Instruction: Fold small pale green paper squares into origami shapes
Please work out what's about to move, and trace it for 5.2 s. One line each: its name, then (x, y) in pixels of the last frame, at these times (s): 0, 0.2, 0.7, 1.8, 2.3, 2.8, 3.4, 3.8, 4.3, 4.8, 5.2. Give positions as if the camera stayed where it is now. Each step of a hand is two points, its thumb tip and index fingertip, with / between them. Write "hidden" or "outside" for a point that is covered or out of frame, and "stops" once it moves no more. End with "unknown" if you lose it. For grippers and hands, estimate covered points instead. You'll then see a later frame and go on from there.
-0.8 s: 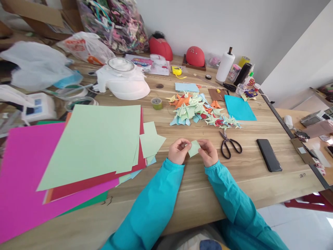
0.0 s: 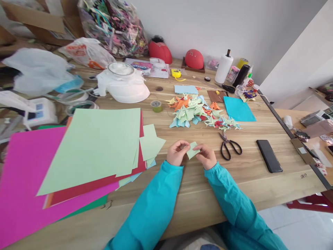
small pale green folded paper: (193, 151) (195, 150) (197, 148) (194, 149) (195, 148) (196, 150) (196, 154) (196, 154) (194, 159) stops
left hand: (191, 146)/(189, 145) (192, 148)/(193, 146) (194, 151)/(193, 148) (195, 151)/(195, 145) (195, 149)/(193, 141) (196, 149)/(197, 146) (196, 149)/(196, 149) (196, 148)/(195, 151) (197, 149)/(199, 148) (192, 144)/(196, 148) (195, 147)/(197, 145)
right hand: (197, 155)/(194, 151) (199, 152)/(197, 149) (201, 149)/(199, 146) (199, 148)/(199, 147) (198, 153)/(199, 142) (198, 149)/(199, 146) (198, 149)/(199, 149) (196, 150)/(197, 149) (192, 155)/(195, 154) stops

